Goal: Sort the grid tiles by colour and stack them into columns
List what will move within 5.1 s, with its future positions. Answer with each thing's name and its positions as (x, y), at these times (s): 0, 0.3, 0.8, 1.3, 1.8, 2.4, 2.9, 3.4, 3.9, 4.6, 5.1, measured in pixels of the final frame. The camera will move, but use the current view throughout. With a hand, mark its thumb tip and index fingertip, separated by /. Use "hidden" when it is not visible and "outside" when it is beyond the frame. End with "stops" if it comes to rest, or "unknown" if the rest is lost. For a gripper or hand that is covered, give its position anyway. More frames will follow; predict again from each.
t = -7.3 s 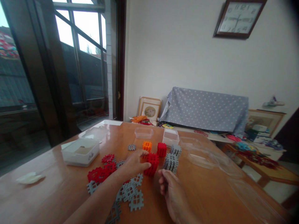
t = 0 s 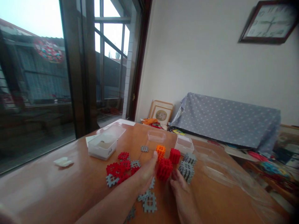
red grid tile: hidden hidden hidden (155, 170) (169, 176) (168, 168) (172, 170) (173, 170) (176, 172) (168, 158) (166, 160)
left hand: (157, 153)/(164, 156) (141, 154)/(141, 155) (138, 178)/(140, 168) (154, 165)/(155, 162) (166, 168)/(167, 176) (168, 170)/(164, 170) (169, 176)/(167, 164) (166, 174)/(169, 168) (177, 181)/(175, 167) (167, 165)/(166, 155) (166, 166)/(165, 158)

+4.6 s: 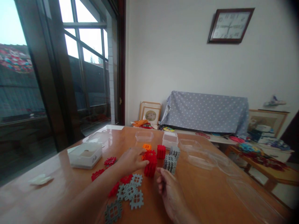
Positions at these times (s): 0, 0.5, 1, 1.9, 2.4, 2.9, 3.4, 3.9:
red grid tile: (111, 161) (111, 161) (111, 161) (112, 160) (127, 156) (148, 169) (151, 170) (150, 172)
left hand: (149, 162)/(149, 153) (149, 163)/(149, 155) (145, 158)/(149, 157) (114, 161)/(111, 161) (128, 160)/(128, 149) (147, 176)/(150, 159) (147, 179)/(150, 160) (144, 180)/(149, 164)
right hand: (163, 170)/(158, 171) (163, 171)/(158, 172) (161, 170)/(160, 165) (157, 172)/(156, 170) (158, 172)/(155, 175) (156, 172)/(152, 179) (159, 171)/(157, 178) (158, 172)/(156, 179)

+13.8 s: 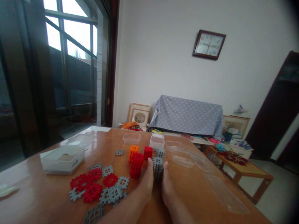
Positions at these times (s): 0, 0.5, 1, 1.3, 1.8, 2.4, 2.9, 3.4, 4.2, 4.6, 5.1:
red grid tile: (110, 180) (110, 180) (110, 180) (110, 180) (110, 180) (111, 179) (115, 169) (127, 174) (126, 173) (130, 172) (132, 154)
left hand: (151, 159)/(159, 162) (153, 160)/(160, 162) (152, 177)/(151, 168) (134, 179)/(139, 172) (108, 173)/(112, 170) (111, 184)/(115, 172) (117, 163)/(114, 166) (124, 166)/(124, 173) (124, 169)/(128, 164) (129, 181)/(132, 162) (133, 160)/(135, 150)

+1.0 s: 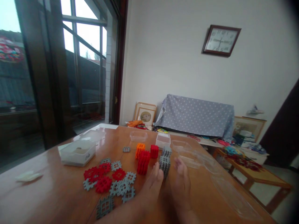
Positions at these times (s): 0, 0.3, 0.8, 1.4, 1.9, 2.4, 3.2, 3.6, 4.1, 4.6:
red grid tile: (119, 174) (119, 174) (119, 174) (120, 173) (124, 163) (136, 170) (135, 168) (138, 168) (140, 151) (145, 149)
left hand: (160, 174)/(158, 165) (143, 174)/(147, 168) (117, 167)/(121, 165) (120, 178)/(123, 166) (126, 158)/(123, 161) (133, 161)/(132, 168) (133, 165)/(136, 160) (137, 176)/(140, 158) (141, 157)/(143, 147) (148, 153)/(148, 152)
right hand: (180, 170)/(176, 161) (154, 172)/(151, 169) (137, 175)/(137, 184) (137, 176)/(136, 185) (136, 175)/(133, 179) (137, 176)/(135, 180) (140, 171)/(138, 179) (145, 169)/(142, 178) (147, 168)/(142, 174) (144, 169)/(140, 177)

